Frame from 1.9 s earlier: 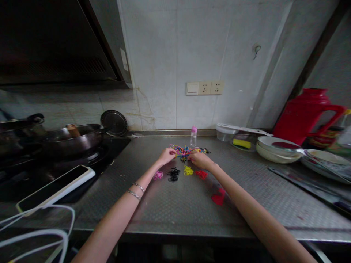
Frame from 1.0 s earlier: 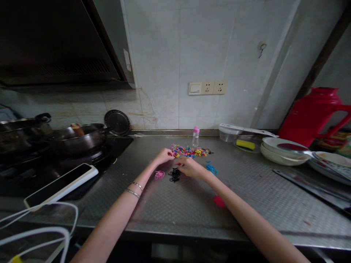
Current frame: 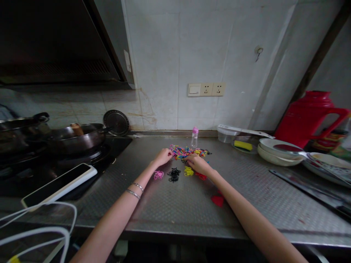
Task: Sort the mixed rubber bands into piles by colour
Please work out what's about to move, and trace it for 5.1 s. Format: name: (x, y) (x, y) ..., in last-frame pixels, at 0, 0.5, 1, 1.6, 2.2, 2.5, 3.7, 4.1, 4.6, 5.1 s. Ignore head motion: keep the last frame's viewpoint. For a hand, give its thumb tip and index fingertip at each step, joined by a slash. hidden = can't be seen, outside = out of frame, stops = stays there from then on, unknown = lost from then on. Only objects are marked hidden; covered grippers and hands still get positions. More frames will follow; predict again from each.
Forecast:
black rubber band: (172, 156) (174, 168) (175, 167) hidden hidden hidden hidden hidden hidden hidden
black rubber band: (185, 161) (185, 162) (185, 161) (176, 166) hidden hidden hidden hidden hidden hidden
black rubber band: hidden hidden hidden hidden (180, 162) (183, 161) (183, 160) (180, 155) (175, 162) (175, 170)
left hand: (172, 156)/(173, 157) (174, 165)/(174, 165) (176, 167)/(175, 168) (175, 160)/(177, 161) (180, 163)/(184, 160) (182, 161)/(183, 160) (181, 160)/(183, 161) (180, 157)/(180, 157) (175, 162)/(175, 163) (173, 171)/(173, 170)
right hand: (189, 162)/(184, 160) (189, 162)/(186, 162) (188, 162)/(186, 163) (180, 166)/(176, 166) (193, 154)/(188, 150) (196, 155)/(191, 151) (198, 155)/(194, 154) (198, 156)/(195, 155) (205, 155)/(202, 152) (208, 155)/(205, 152)

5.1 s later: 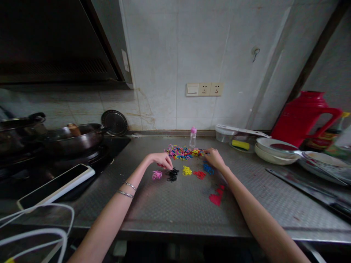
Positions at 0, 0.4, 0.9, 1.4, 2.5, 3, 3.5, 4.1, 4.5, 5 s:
yellow rubber band: hidden hidden (201, 156) (187, 166) hidden hidden hidden hidden hidden hidden
blue rubber band: hidden hidden hidden hidden hidden (175, 153) (206, 165) hidden hidden hidden
left hand: (172, 170)/(172, 170) (173, 156)/(171, 159) (168, 149)/(168, 151) (163, 159)/(164, 157) (160, 156)/(161, 157) (174, 153)/(175, 155) (205, 165)/(206, 165) (189, 156)/(190, 157) (170, 148)/(170, 150) (170, 150)/(170, 152)
right hand: (206, 154)/(203, 152) (203, 155)/(202, 154) (204, 154)/(202, 154) (190, 164)/(188, 167) (205, 154)/(203, 153) (210, 151)/(209, 151) (211, 151)/(209, 151) stops

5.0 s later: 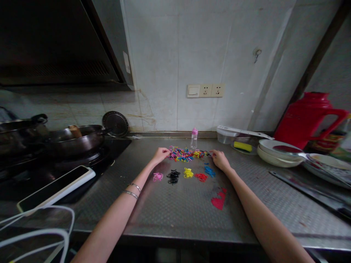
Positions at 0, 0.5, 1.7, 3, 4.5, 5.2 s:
red rubber band: hidden hidden (165, 155) (203, 173) hidden hidden
left hand: (171, 152)/(171, 154) (169, 153)/(170, 155) (163, 155)/(165, 156) (203, 173)/(205, 172) (166, 151)/(167, 152) (166, 151)/(167, 152)
right hand: (213, 155)/(210, 152) (185, 159)/(180, 155) (198, 155)/(194, 152) (202, 155)/(198, 153) (202, 157)/(200, 156) (203, 152)/(201, 152)

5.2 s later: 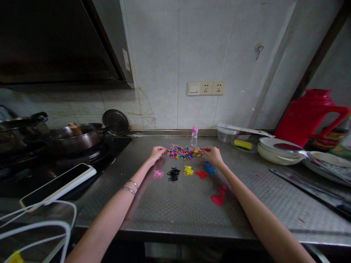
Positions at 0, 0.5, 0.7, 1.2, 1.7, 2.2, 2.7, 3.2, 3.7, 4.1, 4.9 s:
black rubber band: (202, 150) (187, 157) (178, 166) hidden hidden hidden hidden hidden hidden hidden hidden
pink rubber band: hidden hidden hidden hidden hidden hidden hidden hidden (167, 154) (165, 153) (160, 170)
left hand: (167, 149)/(167, 150) (168, 150)/(167, 151) (168, 150)/(168, 151) (168, 154)/(168, 156) (170, 156)/(169, 156) (169, 155)/(169, 156) (168, 154)/(169, 155) (169, 154)/(169, 156) (167, 154)/(168, 155) (164, 151)/(164, 152) (159, 169)/(160, 170)
right hand: (203, 150)/(201, 150) (189, 158)/(186, 159) (181, 165)/(178, 166) (188, 160)/(184, 160) (193, 156)/(189, 157) (194, 156)/(190, 156) (194, 157)/(190, 157) (194, 157)/(190, 157) (193, 157)/(190, 158) (195, 156)/(192, 156) (195, 160)/(190, 160)

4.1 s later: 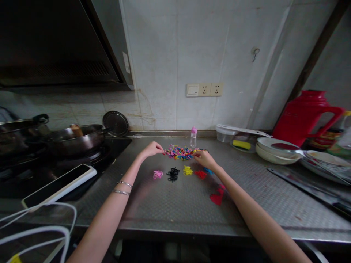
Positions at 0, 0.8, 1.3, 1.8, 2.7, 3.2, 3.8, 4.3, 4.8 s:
pink rubber band: (165, 153) (160, 170) hidden hidden hidden hidden hidden hidden hidden
pink rubber band: hidden hidden (190, 157) (191, 158) (157, 172) hidden hidden hidden hidden
left hand: (164, 152)/(164, 153) (159, 169)/(160, 170) (166, 152)/(166, 154) (167, 144)/(169, 145) (166, 148)/(168, 148) (169, 158)/(170, 157) (171, 157)/(171, 158) (171, 152)/(171, 153) (169, 155)/(168, 156)
right hand: (194, 157)/(192, 156) (195, 160)/(189, 160) (194, 160)/(189, 160) (194, 159)/(190, 159) (162, 172)/(158, 173) (190, 154)/(186, 154) (197, 154)/(194, 155) stops

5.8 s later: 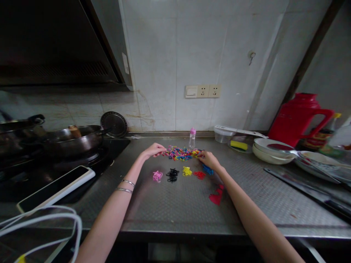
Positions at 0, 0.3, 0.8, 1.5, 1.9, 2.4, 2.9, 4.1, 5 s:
yellow rubber band: hidden (198, 155) (193, 156) (184, 160) hidden hidden hidden hidden hidden
left hand: (168, 150)/(167, 154) (172, 148)/(172, 150) (171, 143)/(172, 144) unknown
right hand: (200, 158)/(197, 157) (201, 157)/(197, 156) (199, 158)/(195, 158) (190, 164)/(184, 162) (192, 162)/(187, 163) (193, 162)/(188, 162) (194, 161)/(190, 161) (202, 156)/(199, 154) (199, 156)/(199, 155)

